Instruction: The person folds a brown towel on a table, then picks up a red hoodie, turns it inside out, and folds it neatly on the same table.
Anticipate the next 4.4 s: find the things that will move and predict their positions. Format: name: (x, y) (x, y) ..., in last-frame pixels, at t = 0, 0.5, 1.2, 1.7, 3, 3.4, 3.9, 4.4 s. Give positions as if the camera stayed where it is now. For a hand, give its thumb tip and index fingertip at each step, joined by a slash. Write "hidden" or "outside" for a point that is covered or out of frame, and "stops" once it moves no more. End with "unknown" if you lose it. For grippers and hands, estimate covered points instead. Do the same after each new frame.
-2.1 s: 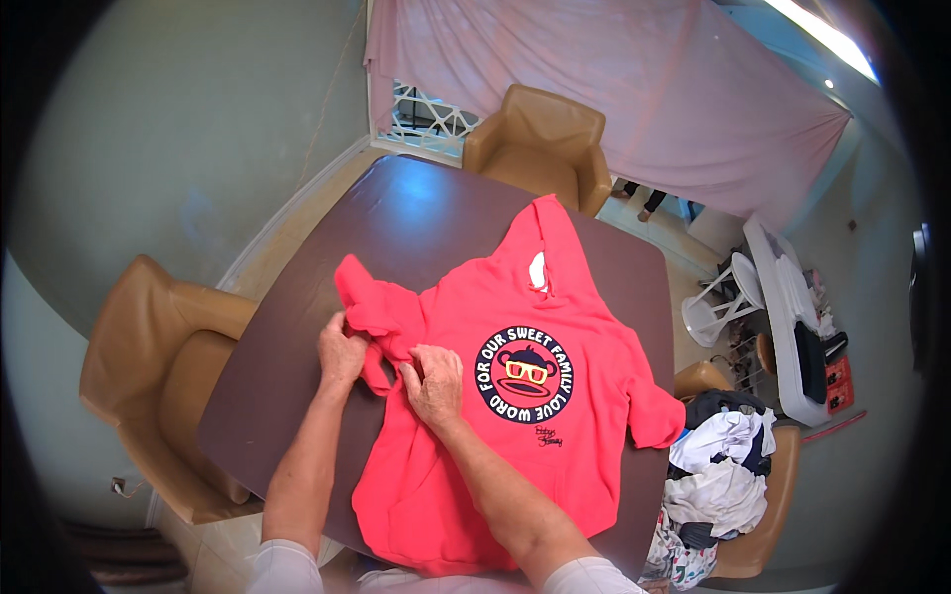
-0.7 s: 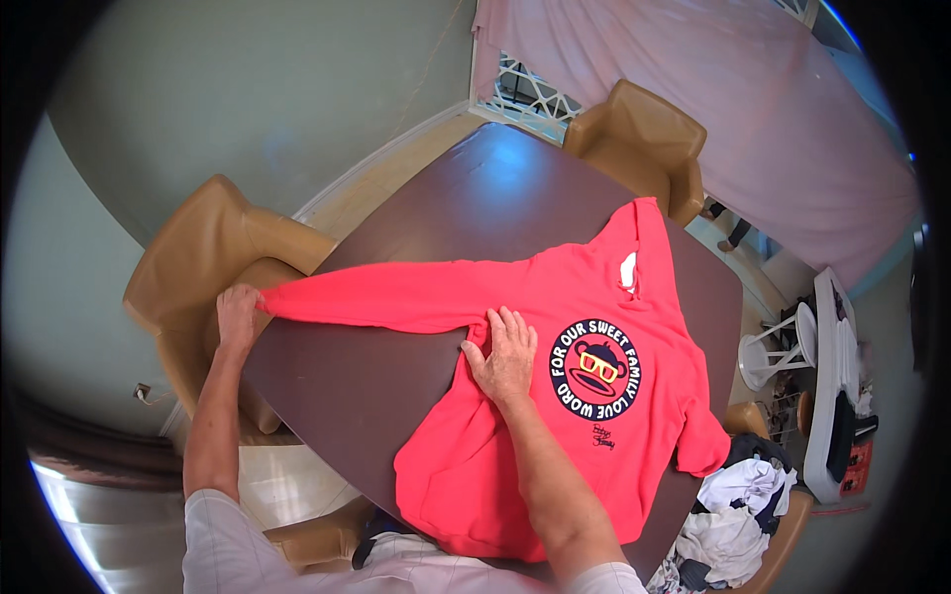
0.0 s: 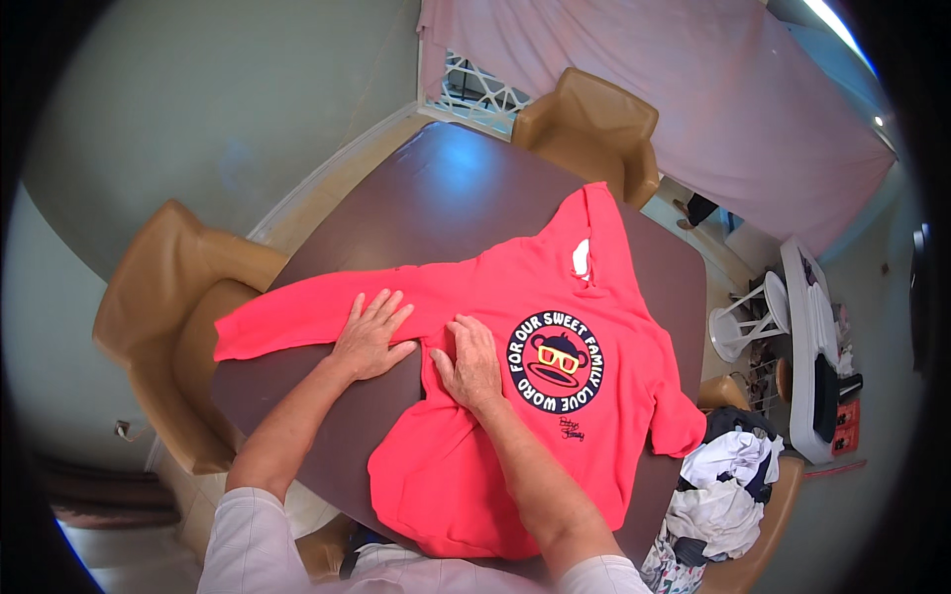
left hand: (410, 346)/(405, 305) (455, 309)/(453, 280) (393, 271)/(387, 269) (444, 266)/(444, 250) (619, 388)/(621, 385) (622, 409)/(627, 396) (620, 423)/(633, 389) (631, 367)/(638, 360)
right hand: (437, 352)/(451, 325) (447, 341)/(455, 320) (481, 309)/(505, 283) (527, 315)/(543, 297) (648, 419)/(649, 414) (690, 434)/(697, 434) (652, 434)/(666, 429) (665, 407)/(671, 401)

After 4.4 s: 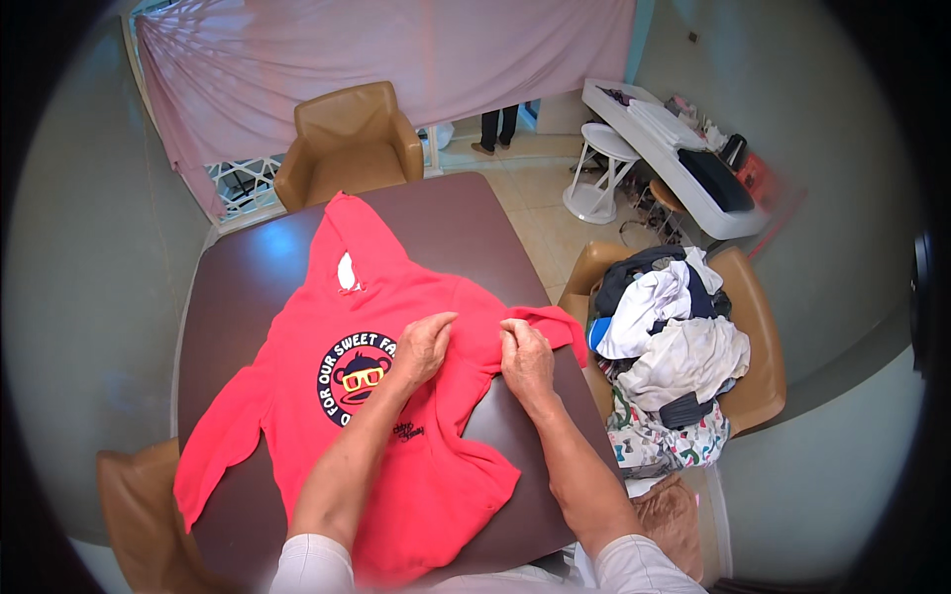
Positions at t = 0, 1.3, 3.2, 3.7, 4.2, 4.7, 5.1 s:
red hoodie with monkey print: (364, 410) (368, 391) (378, 402) (376, 415) (378, 418) stops
left hand: (448, 327)/(451, 315) (459, 304)/(438, 278) (420, 396)/(407, 362) (344, 570)/(315, 552) (336, 552)/(348, 553) (343, 568)/(349, 568) (337, 572)/(313, 561)
right hand: (506, 334)/(508, 325) (529, 344)/(533, 333) (549, 477)/(567, 439) (549, 517)/(559, 458) (563, 476)/(556, 455) (570, 490)/(571, 465) (561, 494)/(568, 466)

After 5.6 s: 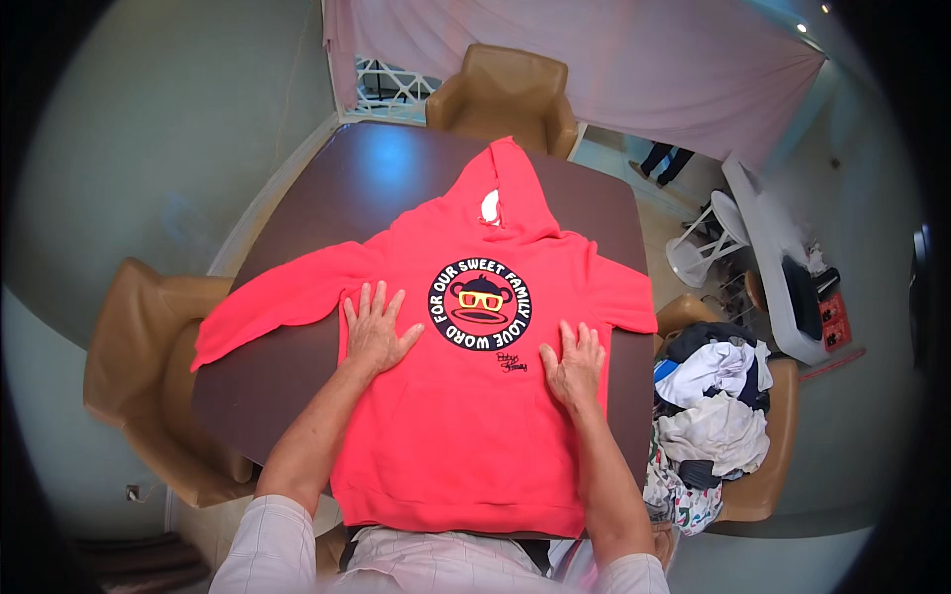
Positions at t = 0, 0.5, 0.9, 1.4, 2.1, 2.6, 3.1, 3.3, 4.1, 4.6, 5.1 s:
left hand: (420, 332)/(397, 293) (415, 322)/(394, 285) (402, 342)/(381, 304) (477, 252)/(473, 231) (475, 243)/(470, 216) (403, 220)/(396, 237) (414, 209)/(417, 213) (417, 206)/(418, 204) (383, 231)/(380, 216) (491, 270)/(494, 243) (488, 283)/(480, 249)
right hand: (541, 351)/(564, 323) (542, 339)/(563, 314) (536, 364)/(561, 338) (512, 251)/(527, 236) (502, 246)/(521, 221) stops

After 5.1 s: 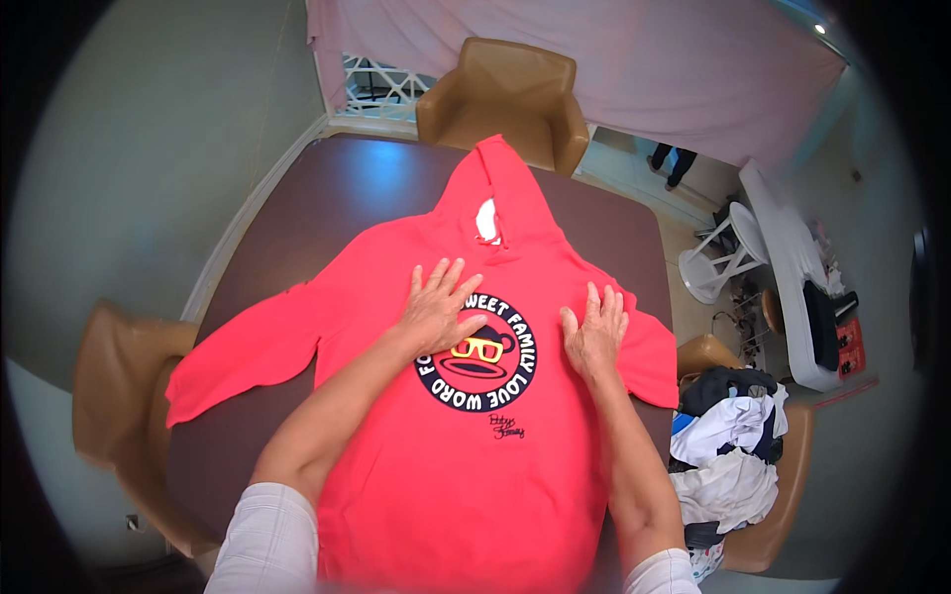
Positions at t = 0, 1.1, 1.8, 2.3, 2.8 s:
red hoodie with monkey print: (471, 389) (457, 412) (454, 418) (462, 418) (465, 426)
left hand: (480, 323)/(471, 277) (320, 512)/(300, 488) (316, 543)/(297, 522) (398, 577)/(391, 553) (395, 548)/(377, 545)
right hand: (557, 316)/(587, 286) (474, 533)/(477, 515) (501, 579)/(513, 559) (506, 562)/(508, 557) (502, 583)/(512, 580)

